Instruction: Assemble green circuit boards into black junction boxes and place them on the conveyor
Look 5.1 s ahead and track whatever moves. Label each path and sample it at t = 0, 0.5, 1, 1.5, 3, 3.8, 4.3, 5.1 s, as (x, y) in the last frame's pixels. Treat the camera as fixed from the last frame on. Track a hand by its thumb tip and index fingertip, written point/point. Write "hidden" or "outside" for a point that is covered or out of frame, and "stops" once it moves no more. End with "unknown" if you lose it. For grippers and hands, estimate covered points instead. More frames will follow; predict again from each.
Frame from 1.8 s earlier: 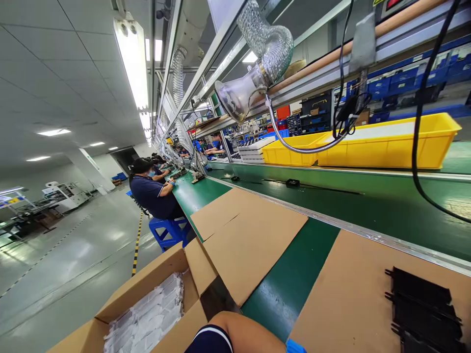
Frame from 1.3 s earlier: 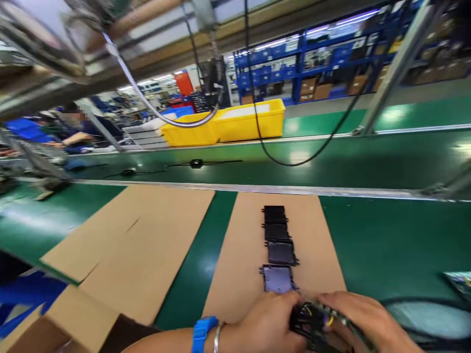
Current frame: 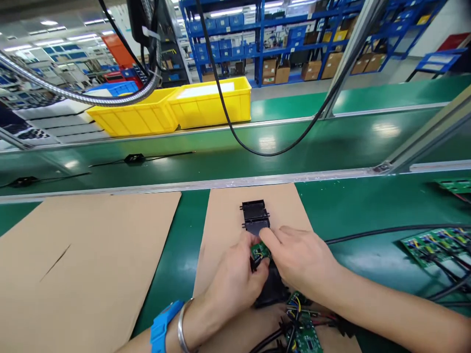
black junction box: (262, 257) (260, 247) (260, 246) (261, 247) (263, 249) (269, 249) (270, 247) (273, 245)
green circuit board with cables: (260, 252) (261, 249) (260, 250) (261, 249) (263, 250) (268, 249) (270, 246) (273, 245)
left hand: (263, 259)/(261, 247) (252, 264)/(256, 247) (250, 262)/(258, 245) (242, 254)/(248, 255) (243, 259)/(255, 255) (259, 279)/(271, 265) (262, 264)/(274, 256) (239, 255)/(262, 235)
right hand: (278, 249)/(268, 248) (272, 248)/(271, 250) (274, 250)/(268, 253) (276, 252)/(269, 257) (267, 253)/(268, 255) (300, 246)/(287, 257) (290, 251)/(289, 259) (295, 235)/(287, 237)

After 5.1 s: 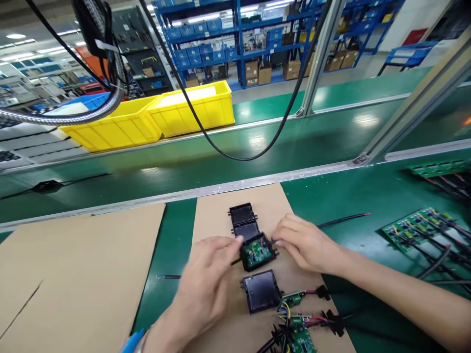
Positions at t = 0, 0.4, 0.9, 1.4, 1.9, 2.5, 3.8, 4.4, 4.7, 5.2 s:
black junction box: (257, 252) (170, 189) stops
black junction box: (262, 291) (262, 291) (265, 291) (270, 310) (255, 299) (257, 293) (259, 287) (258, 284) (262, 282) (262, 281)
green circuit board with cables: (257, 252) (170, 189) stops
green circuit board with cables: (293, 299) (293, 299) (291, 302) (274, 275) (254, 291) (257, 291) (259, 286) (259, 283) (263, 280) (264, 281)
left hand: (224, 266)/(245, 244) (213, 271)/(228, 254) (294, 345)/(274, 291) (266, 291)/(262, 293) (252, 306)/(246, 309) (251, 315)/(250, 279) (235, 297)/(245, 287) (242, 302)/(252, 292) (251, 304)/(269, 289) (254, 305)/(265, 293)
right hand: (280, 238)/(273, 241) (249, 163)/(245, 158) (300, 296)/(310, 306) (284, 261)/(273, 250) (269, 294)/(267, 291) (270, 286)/(267, 288) (257, 289)/(257, 274) (272, 291)/(275, 270) (295, 273)/(289, 279) (294, 276)/(288, 287)

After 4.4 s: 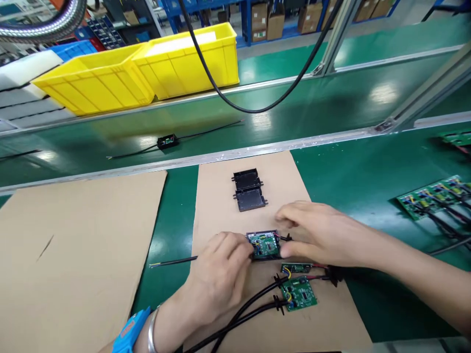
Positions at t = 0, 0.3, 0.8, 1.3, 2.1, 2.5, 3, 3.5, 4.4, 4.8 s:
black junction box: (263, 245) (266, 244) (266, 242) (267, 242) (266, 247) (263, 248) (241, 172) (182, 134) stops
black junction box: (250, 199) (250, 199) (250, 199) (250, 199) (250, 199) (250, 199) (250, 199) (252, 197) (253, 237) (253, 237)
black junction box: (247, 179) (247, 179) (247, 179) (247, 179) (247, 179) (247, 179) (247, 179) (246, 183) (243, 208) (243, 208)
green circuit board with cables: (263, 244) (266, 242) (266, 241) (267, 241) (266, 247) (263, 248) (241, 172) (182, 134) stops
green circuit board with cables: (296, 269) (296, 269) (296, 269) (296, 269) (296, 269) (296, 269) (296, 269) (296, 269) (268, 259) (247, 240)
left hand: (246, 260)/(256, 252) (254, 262)/(272, 250) (258, 263)/(268, 254) (277, 284)/(274, 241) (250, 260)/(263, 231) (255, 266)/(257, 233) (237, 186)/(236, 157) (256, 198)/(254, 167) (267, 266)/(263, 271) (251, 255)/(246, 244)
right hand: (277, 251)/(279, 233) (300, 236)/(292, 242) (298, 239)/(292, 249) (287, 237)/(290, 243) (286, 237)/(283, 243) (280, 253)/(267, 234) (299, 245)/(291, 231) (309, 284)/(307, 268) (289, 254)/(295, 262) (264, 243)/(258, 244)

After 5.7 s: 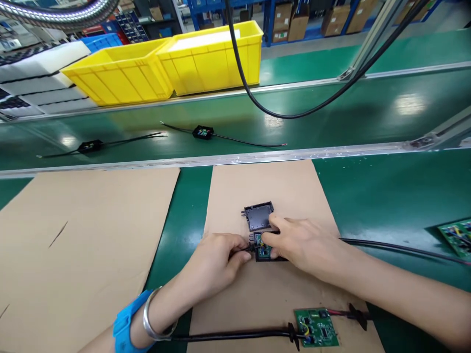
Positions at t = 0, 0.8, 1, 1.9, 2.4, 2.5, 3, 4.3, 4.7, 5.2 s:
black junction box: (269, 246) (270, 245) (271, 247) (283, 249) (276, 251) (276, 251) (278, 254) (282, 254) (278, 253) (271, 254)
green circuit board with cables: (265, 246) (268, 245) (269, 248) (284, 248) (277, 250) (277, 250) (277, 251) (283, 253) (280, 252) (273, 253)
left hand: (245, 252)/(248, 256) (244, 251)/(249, 259) (241, 253)/(253, 251) (270, 273)/(288, 256) (265, 274)/(282, 262) (265, 275)/(281, 261) (257, 280)/(286, 260) (274, 267)/(282, 254) (269, 269)/(277, 262) (270, 270)/(276, 262)
right hand: (278, 243)/(273, 246) (274, 242)/(271, 248) (272, 242)/(272, 247) (317, 245)/(309, 239) (311, 248)/(303, 262) (312, 249)/(301, 261) (302, 250)/(298, 255) (304, 249)/(293, 252) (307, 253)/(295, 253) (301, 256)/(301, 264)

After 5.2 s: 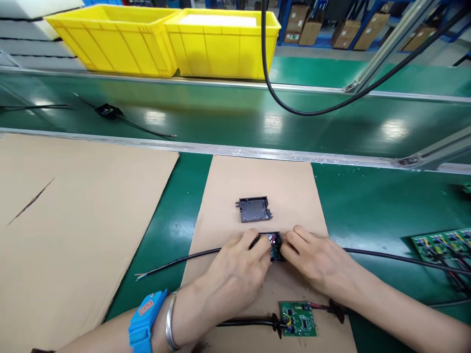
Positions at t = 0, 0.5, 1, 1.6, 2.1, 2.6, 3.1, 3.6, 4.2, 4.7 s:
black junction box: (268, 246) (276, 248) (298, 254) (303, 255) (297, 208) (290, 101) stops
black junction box: (254, 209) (254, 209) (254, 209) (254, 209) (254, 209) (254, 209) (274, 237) (286, 277) (273, 270) (270, 266)
green circuit board with cables: (270, 245) (276, 244) (300, 253) (303, 255) (297, 208) (290, 101) stops
green circuit board with cables: (297, 318) (297, 318) (297, 318) (297, 318) (297, 318) (297, 318) (296, 307) (282, 270) (267, 267) (263, 264)
left hand: (261, 263)/(267, 255) (260, 266)/(280, 244) (260, 266)/(281, 245) (261, 262)/(272, 256) (229, 198)/(228, 201) (234, 186)/(234, 176) (258, 239)/(265, 225) (284, 276)/(279, 258) (273, 295)/(265, 253) (260, 291)/(262, 254)
right hand: (292, 252)/(291, 259) (297, 248)/(284, 246) (296, 248)/(285, 243) (297, 245)/(285, 247) (327, 198)/(313, 198) (319, 245)/(310, 240) (321, 300)/(321, 313) (310, 266)/(303, 266) (282, 271)/(277, 266) (279, 263)/(277, 267)

